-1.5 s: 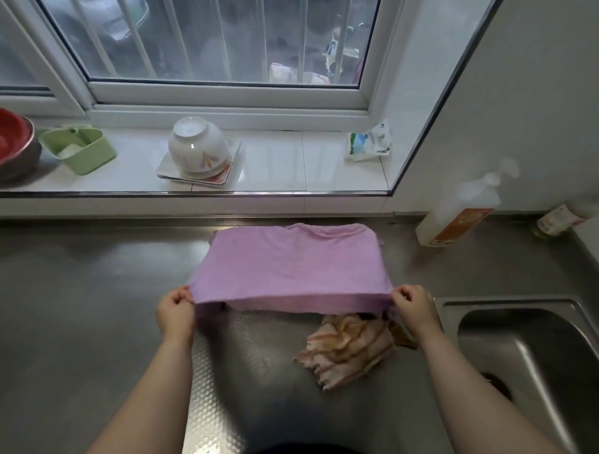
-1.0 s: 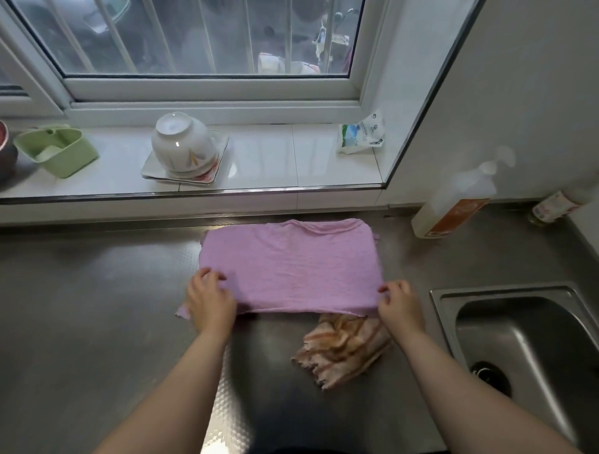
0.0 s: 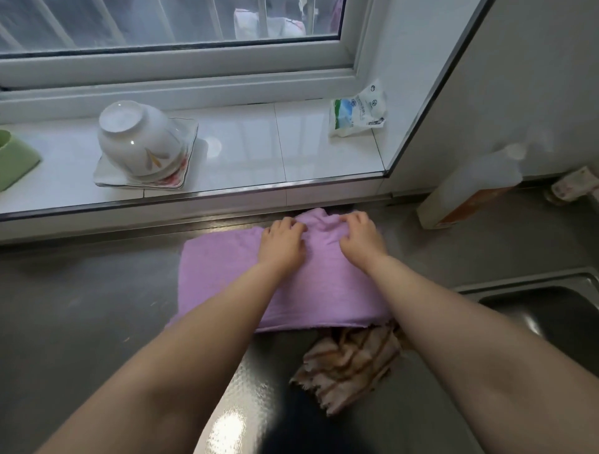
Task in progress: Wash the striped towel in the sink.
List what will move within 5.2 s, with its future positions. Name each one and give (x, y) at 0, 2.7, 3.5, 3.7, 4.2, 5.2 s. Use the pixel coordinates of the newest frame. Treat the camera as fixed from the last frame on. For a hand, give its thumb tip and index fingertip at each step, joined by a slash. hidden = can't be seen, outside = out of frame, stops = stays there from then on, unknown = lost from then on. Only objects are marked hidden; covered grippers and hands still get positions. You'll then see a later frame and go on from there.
pink towel: (288, 278) (359, 276) stops
orange-striped towel: (346, 365) outside outside outside outside outside
left hand: (299, 239)/(303, 226) outside outside outside outside outside
right hand: (349, 236)/(342, 219) outside outside outside outside outside

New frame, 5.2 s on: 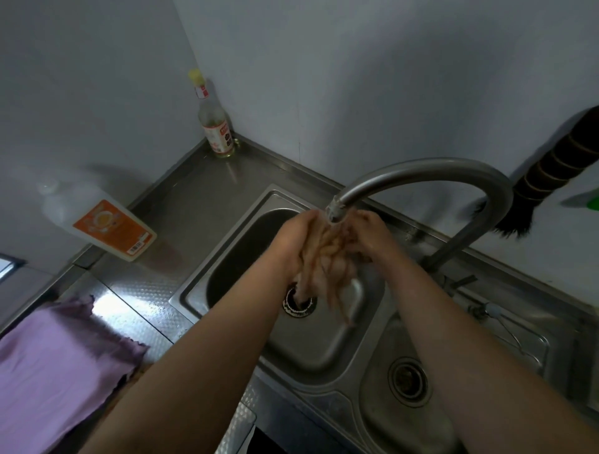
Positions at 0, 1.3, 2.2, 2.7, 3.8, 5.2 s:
orange-striped towel: (328, 257) (286, 247) (273, 247) (283, 252) (329, 254) (316, 252)
left hand: (320, 215)/(330, 224) (41, 190)/(96, 187) (31, 165)/(52, 171) (48, 164)/(107, 179) (300, 236)/(313, 243) (283, 230)/(287, 232)
right hand: (342, 209)/(339, 221) (304, 231)/(288, 231) (287, 225)/(270, 225) (305, 230)/(283, 228) (362, 232)/(355, 233) (347, 239)/(338, 241)

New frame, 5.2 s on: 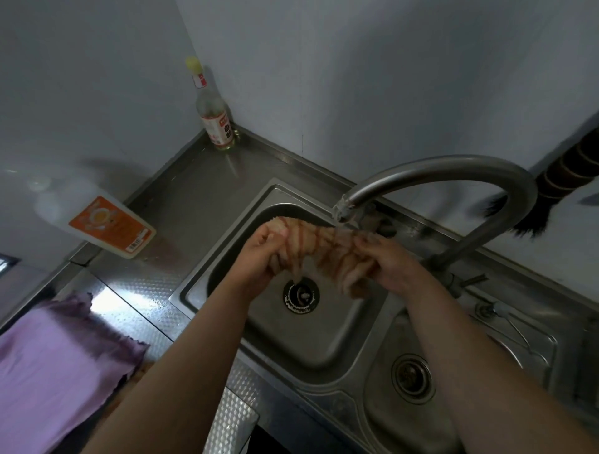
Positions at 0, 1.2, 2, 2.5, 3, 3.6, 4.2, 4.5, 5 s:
orange-striped towel: (321, 251) (316, 255) (322, 269) (338, 284) (327, 255) (315, 273) (317, 273) (327, 244) (330, 244)
left hand: (287, 229)/(290, 230) (313, 237)/(330, 224) (317, 229)/(323, 230) (336, 231)/(346, 245) (326, 263)/(320, 250) (313, 219)/(323, 234) (315, 220)/(330, 236) (313, 236)/(313, 237) (316, 228)/(324, 245)
right hand: (353, 238)/(343, 239) (318, 219)/(307, 235) (319, 226)/(321, 235) (336, 216)/(333, 236) (341, 218)/(337, 229) (312, 221)/(310, 245) (313, 215)/(311, 245) (341, 214)/(342, 232) (346, 223)/(347, 226)

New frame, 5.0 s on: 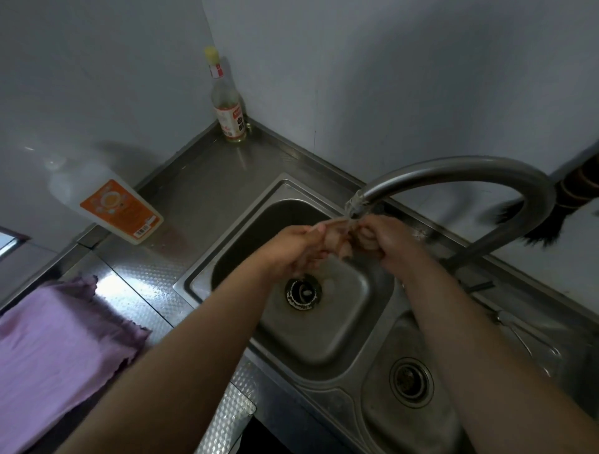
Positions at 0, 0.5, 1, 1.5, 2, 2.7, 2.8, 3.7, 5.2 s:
orange-striped towel: (339, 241) (334, 242) (319, 236) (322, 252) (351, 263) (334, 241) (328, 243) (332, 228) (326, 243)
left hand: (326, 224)/(333, 241) (336, 225)/(345, 255) (304, 207)/(309, 214) (316, 212)/(327, 218) (347, 218)/(358, 230) (316, 236)/(332, 239) (327, 231)/(336, 237) (289, 217)/(346, 217) (313, 208)/(330, 221)
right hand: (356, 221)/(357, 224) (338, 185)/(338, 212) (333, 250)/(331, 224) (325, 221)/(321, 223) (350, 214)/(346, 226) (346, 227)/(339, 221) (319, 250)/(319, 231) (324, 221)/(325, 213) (344, 211)/(337, 227)

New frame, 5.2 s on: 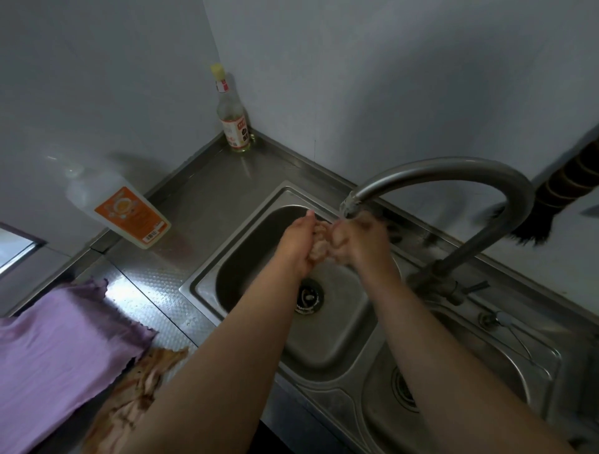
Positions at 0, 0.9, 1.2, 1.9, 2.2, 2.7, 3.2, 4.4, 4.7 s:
orange-striped towel: (324, 243) (320, 243) (326, 250) (323, 241) (329, 242) (338, 268) (338, 258) (324, 232) (338, 229)
left hand: (311, 211)/(328, 223) (324, 231)/(335, 229) (319, 231)/(317, 238) (302, 197)/(298, 188) (292, 176)/(287, 158) (336, 271)/(335, 264) (352, 230)/(359, 232) (331, 209)/(341, 224) (337, 236)/(343, 247)
right hand: (340, 212)/(333, 228) (336, 241)/(336, 246) (363, 218)/(359, 220) (352, 265)/(345, 259) (332, 269)/(332, 261) (343, 255)/(344, 260) (317, 280)/(321, 257) (330, 200)/(320, 225) (337, 187)/(331, 212)

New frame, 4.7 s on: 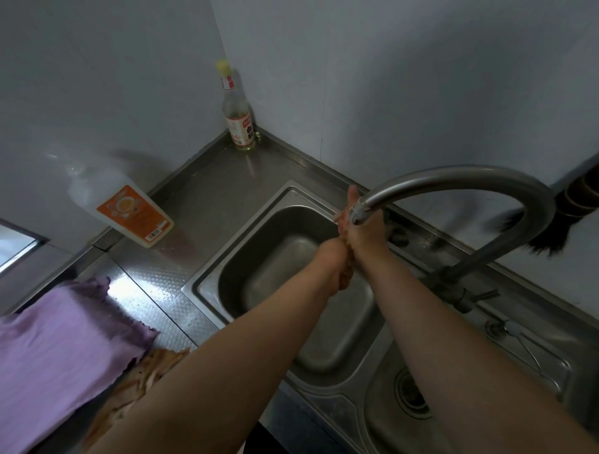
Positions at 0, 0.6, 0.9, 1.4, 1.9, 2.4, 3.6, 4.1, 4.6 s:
orange-striped towel: (344, 234) (341, 236) (335, 225) (343, 235) (339, 239) (342, 272) (351, 278) (338, 289) (315, 306)
metal faucet lever: (485, 296) (485, 296) (485, 296) (485, 296) (485, 296) (485, 296) (499, 310) (492, 324) (522, 366)
left hand: (344, 240)/(349, 253) (320, 212)/(322, 210) (344, 217)/(356, 230) (341, 240)/(346, 257) (313, 209)/(320, 201) (350, 232)/(358, 254) (372, 268)/(376, 257) (353, 256)/(351, 243) (326, 262)/(311, 238)
right hand: (345, 191)/(338, 216) (340, 238)/(345, 239) (331, 219)/(317, 217) (348, 211)/(337, 218) (349, 235)/(346, 240) (339, 210)/(331, 235) (466, 300)/(469, 302) (452, 302)/(460, 283) (328, 259)/(326, 259)

